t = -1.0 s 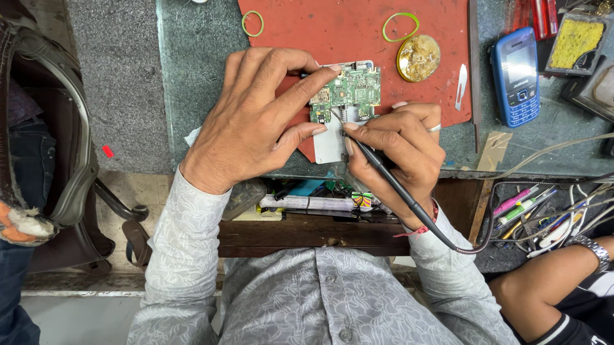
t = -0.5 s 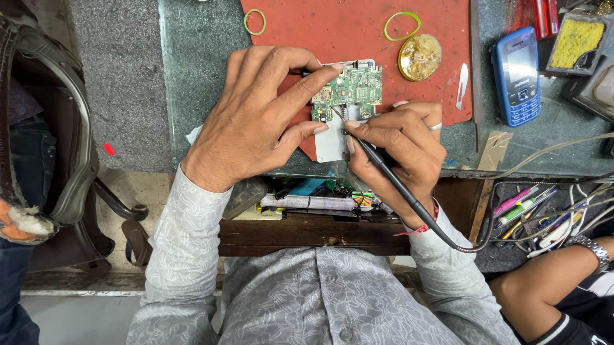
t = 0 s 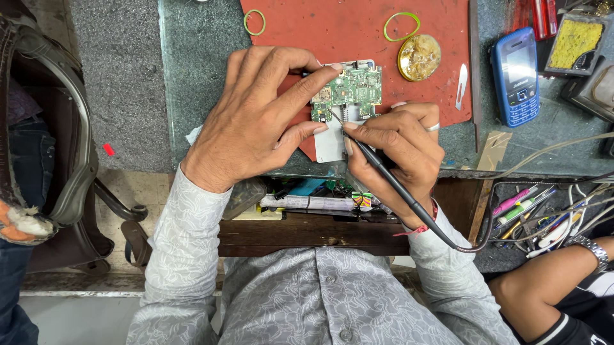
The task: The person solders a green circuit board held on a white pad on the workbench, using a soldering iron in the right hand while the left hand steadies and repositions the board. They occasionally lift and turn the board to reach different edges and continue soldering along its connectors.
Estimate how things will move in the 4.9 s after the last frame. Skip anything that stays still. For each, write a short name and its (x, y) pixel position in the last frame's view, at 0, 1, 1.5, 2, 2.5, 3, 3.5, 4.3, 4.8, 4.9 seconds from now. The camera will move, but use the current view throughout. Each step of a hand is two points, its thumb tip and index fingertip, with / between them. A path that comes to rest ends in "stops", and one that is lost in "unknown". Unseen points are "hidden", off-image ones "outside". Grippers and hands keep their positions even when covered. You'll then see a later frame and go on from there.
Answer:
black soldering iron: (386, 172) (386, 171) (385, 172) (385, 171) (386, 171) (385, 173) (385, 172) (385, 172) (449, 151) (450, 149)
right hand: (348, 144)/(349, 128) (347, 143)/(348, 126) (348, 144)/(349, 126) (348, 142)/(349, 125) (347, 142)/(348, 123) (348, 139)/(350, 122) (348, 140)/(349, 123) (348, 138)/(351, 124) (419, 102)/(428, 98) (423, 98)/(430, 93)

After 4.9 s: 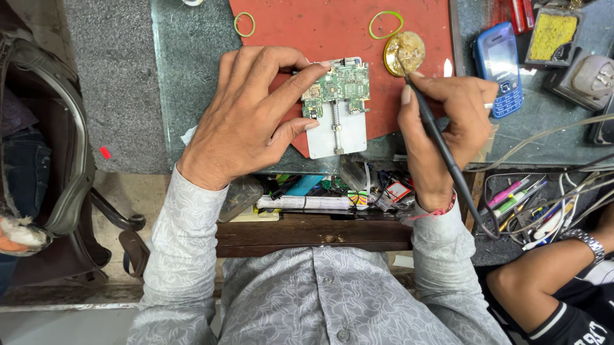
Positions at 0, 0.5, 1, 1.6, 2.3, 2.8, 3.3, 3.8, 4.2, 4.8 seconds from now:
black soldering iron: (436, 139) (428, 139) (428, 143) (380, 163) (373, 163) (374, 162) (373, 163) (387, 163) (385, 158) (384, 152)
left hand: (310, 130)/(322, 69) (311, 130)/(321, 71) (310, 131)/(320, 71) (309, 130)/(317, 69) (306, 130)/(319, 66) (307, 130)/(318, 66) (306, 130)/(319, 66) (309, 129)/(317, 68) (311, 127)/(308, 75) (312, 127)/(307, 85)
right hand: (409, 91)/(415, 86) (400, 91)/(407, 89) (400, 94)/(407, 89) (344, 131)/(347, 112) (336, 136)/(337, 119) (338, 133)/(339, 116) (337, 134)/(339, 117) (347, 132)/(356, 120) (343, 128)/(355, 120) (342, 126)/(356, 117)

